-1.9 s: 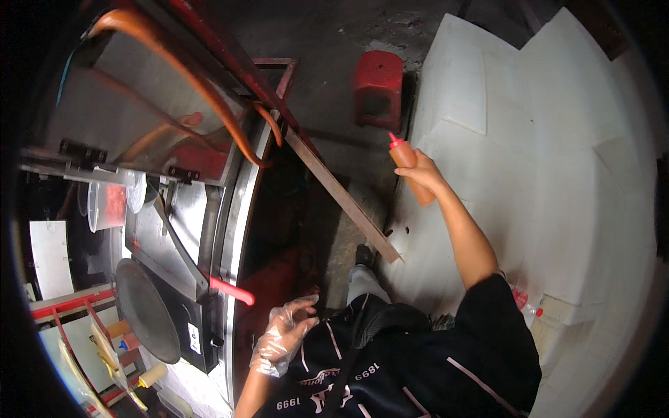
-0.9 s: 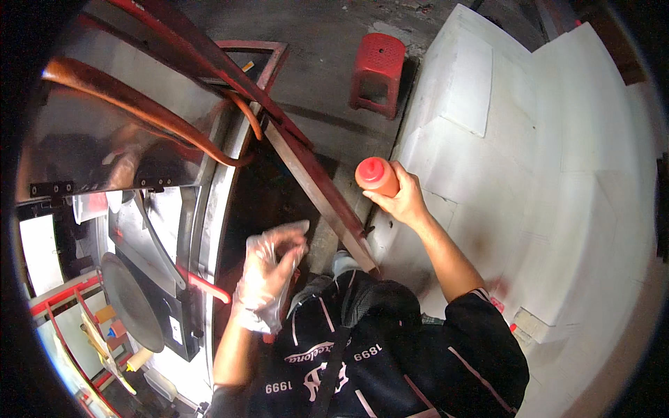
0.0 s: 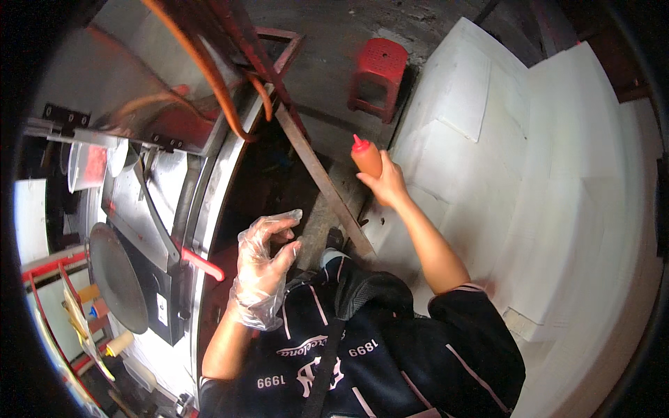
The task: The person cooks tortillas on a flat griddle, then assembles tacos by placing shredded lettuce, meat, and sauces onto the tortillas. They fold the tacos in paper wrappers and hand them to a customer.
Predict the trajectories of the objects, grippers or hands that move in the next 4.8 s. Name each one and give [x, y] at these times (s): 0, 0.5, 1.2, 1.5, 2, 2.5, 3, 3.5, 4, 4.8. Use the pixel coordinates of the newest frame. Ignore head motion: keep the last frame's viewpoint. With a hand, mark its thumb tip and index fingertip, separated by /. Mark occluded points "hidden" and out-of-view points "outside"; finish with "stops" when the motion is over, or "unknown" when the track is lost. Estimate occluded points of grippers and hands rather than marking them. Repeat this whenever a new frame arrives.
red-capped sauce squeeze bottle: [368, 161] [382, 161] [371, 135] [366, 153] [328, 220] [257, 293] [191, 383] [155, 404] [115, 322] [115, 331]
clear plastic glove: [263, 268] [244, 292] [246, 286] [251, 290] [251, 281] [250, 299] [184, 388] [212, 416] [309, 401] [218, 402]
left hand: [298, 245]/[298, 223] [265, 268]/[260, 252] [270, 265]/[268, 246] [275, 269]/[271, 250] [301, 265]/[280, 229] [267, 271]/[269, 267] [179, 373]/[175, 367] [213, 407]/[207, 401] [303, 393]/[300, 392] [207, 401]/[206, 382]
right hand: [361, 181]/[376, 159] [372, 163]/[385, 146] [352, 154]/[373, 117] [344, 170]/[371, 128] [322, 217]/[337, 176] [280, 265]/[286, 230] [219, 343]/[205, 335] [172, 384]/[150, 371] [119, 316]/[107, 300] [195, 382]/[186, 380]

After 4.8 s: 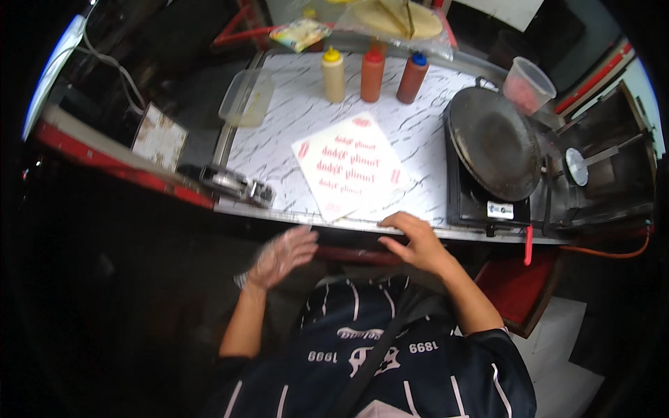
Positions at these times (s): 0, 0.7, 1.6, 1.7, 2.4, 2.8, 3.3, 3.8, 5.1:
clear plastic glove: [280, 257] [417, 279] [271, 231] [249, 238] [270, 263] [325, 259] [324, 182] [363, 10] hidden
metal tongs: [399, 19] [399, 19] [399, 19] [399, 19] [399, 19] [399, 19] [399, 19] [415, 18] [399, 12]
left hand: [284, 242]/[304, 229] [400, 257]/[440, 226] [226, 208]/[291, 189] [219, 207]/[282, 186] [232, 243]/[292, 204] [288, 258]/[350, 218] [221, 237]/[259, 195] outside [289, 32]/[296, 18]
right hand: [383, 242]/[383, 227] [460, 222]/[457, 211] [342, 187]/[343, 192] [335, 187]/[337, 195] [363, 203]/[361, 202] [394, 213]/[386, 205] [404, 135]/[404, 138] [414, 40]/[421, 41] [395, 166]/[402, 152]

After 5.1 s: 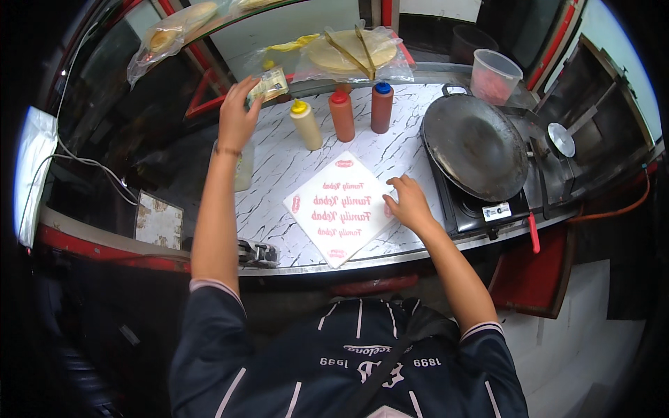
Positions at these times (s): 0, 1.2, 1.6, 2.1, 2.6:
black smartphone: hidden [76, 53] [76, 53] [78, 54] [138, 159]
small yellow food packet: [269, 86] [254, 87] stops
left hand: [253, 95]/[256, 79] [293, 313]/[302, 295] [265, 318]/[274, 300] [247, 324]/[251, 304] [263, 351]/[263, 327]

